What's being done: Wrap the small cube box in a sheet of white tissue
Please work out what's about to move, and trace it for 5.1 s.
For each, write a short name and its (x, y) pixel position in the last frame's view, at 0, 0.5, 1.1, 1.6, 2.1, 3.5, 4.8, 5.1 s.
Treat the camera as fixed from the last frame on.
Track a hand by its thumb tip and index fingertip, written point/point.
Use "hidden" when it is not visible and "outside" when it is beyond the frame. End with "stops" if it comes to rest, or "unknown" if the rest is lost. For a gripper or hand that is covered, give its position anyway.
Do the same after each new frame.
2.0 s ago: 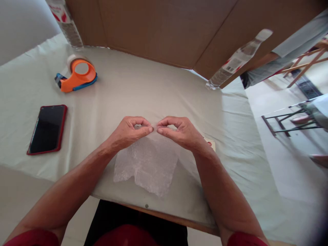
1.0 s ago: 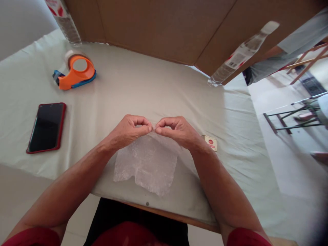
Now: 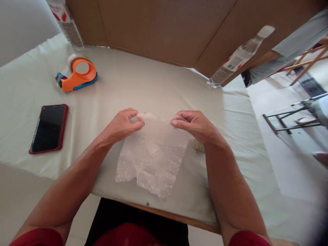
white translucent tissue sheet: (151, 154) (148, 149) (149, 151) (146, 148) (147, 150) (145, 156) (149, 168) (148, 163)
small cream cube box with red logo: (200, 146) (200, 146) (200, 146) (200, 146) hidden (148, 141) (143, 140) (145, 141)
left hand: (144, 123)/(141, 125) (134, 118)/(131, 122) (146, 128)/(145, 126) (145, 129)/(143, 126) (146, 129)/(145, 125) (134, 146)/(138, 144) (130, 178)/(134, 163) (128, 176)/(137, 168)
right hand: (170, 122)/(174, 127) (170, 119)/(170, 119) (164, 123)/(162, 126) unknown

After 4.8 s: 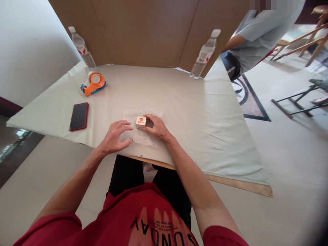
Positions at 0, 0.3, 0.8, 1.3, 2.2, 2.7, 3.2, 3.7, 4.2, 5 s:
white translucent tissue sheet: (143, 133) (143, 132) (141, 114) (142, 112) (143, 118) (142, 116) (136, 120) stops
left hand: (130, 138)/(133, 130) (130, 140)/(136, 135) (134, 128)/(134, 130) (137, 122)/(137, 124) (141, 119)/(137, 123) (140, 118)/(137, 122) (132, 120)/(129, 119) (134, 121)/(126, 121) (131, 122)/(124, 121) (135, 121)/(132, 120)
right hand: (143, 129)/(142, 116) (143, 129)/(142, 117) (145, 129)/(142, 118) (145, 119)/(147, 120) (149, 118)/(149, 119) (143, 124)/(142, 124) stops

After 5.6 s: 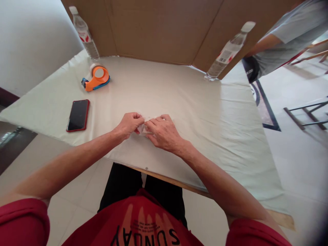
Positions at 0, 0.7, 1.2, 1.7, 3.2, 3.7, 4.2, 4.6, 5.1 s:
white translucent tissue sheet: (144, 126) (154, 127) (158, 128) (160, 123) (156, 119) (151, 116) (148, 118) (149, 117) (151, 120)
small cream cube box with red logo: (145, 128) (152, 130) (153, 130) (153, 130) (154, 131) (152, 132) (146, 131) (153, 131) hidden
left hand: (144, 121)/(143, 121) (148, 128)/(150, 126) (147, 128)/(153, 124) (148, 129)/(151, 128) (149, 130)/(148, 130) (148, 130)/(150, 130) (141, 128)/(142, 125) (151, 128)/(144, 130) (149, 129)/(144, 130)
right hand: (148, 132)/(147, 129) (158, 127)/(152, 123) (154, 109)/(152, 114) (170, 130)/(174, 127) (157, 123)/(165, 111) (152, 128)/(157, 114) (150, 132)/(150, 114) (155, 130)/(152, 114) (151, 116)/(155, 111)

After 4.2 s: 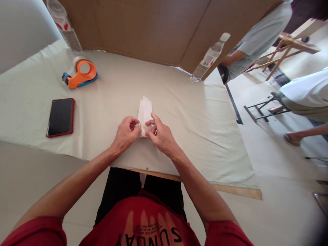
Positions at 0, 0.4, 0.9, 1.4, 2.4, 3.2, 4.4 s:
white translucent tissue sheet: (146, 117) (146, 116) (147, 119) (146, 118) (148, 133) (149, 123) (147, 121)
small cream cube box with red logo: (143, 131) (151, 130) hidden hidden hidden (149, 128) (147, 124)
left hand: (138, 128)/(139, 125) (149, 127)/(141, 130) (147, 129)/(142, 129) (146, 128)/(149, 124) (146, 132)/(143, 129) (147, 118)/(140, 125) (151, 124)/(146, 108)
right hand: (148, 132)/(147, 113) (154, 129)/(148, 113) (146, 115)/(149, 110) (146, 113)/(146, 113) (153, 133)/(148, 131) (153, 119)/(151, 123) (151, 119)/(147, 114)

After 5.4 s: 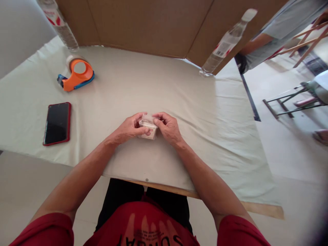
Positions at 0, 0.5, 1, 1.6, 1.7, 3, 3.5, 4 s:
white translucent tissue sheet: (149, 126) (148, 129) (148, 130) stops
left hand: (150, 131)/(150, 115) (150, 131)/(150, 118) (150, 132)/(151, 123) (151, 131)/(150, 123) (151, 130)/(150, 123) (149, 128)/(148, 125) (145, 123)/(146, 122) (145, 128)/(146, 115)
right hand: (155, 119)/(152, 118) (154, 122)/(152, 121) (152, 120)/(151, 123) (156, 120)/(152, 119) (157, 122)/(152, 120) (153, 131)/(145, 126) (161, 119)/(158, 115) (147, 131)/(149, 114)

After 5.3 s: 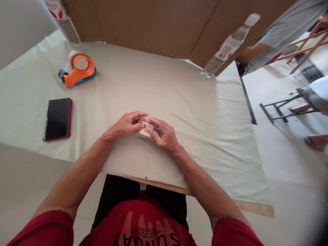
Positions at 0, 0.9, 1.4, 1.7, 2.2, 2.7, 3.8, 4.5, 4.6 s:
right hand: (148, 130)/(146, 119) (147, 130)/(145, 122) (147, 130)/(144, 123) (148, 131)/(142, 123) (149, 131)/(148, 118) (148, 131)/(147, 120) (143, 137)/(145, 118) (150, 133)/(157, 114) (152, 133)/(159, 114)

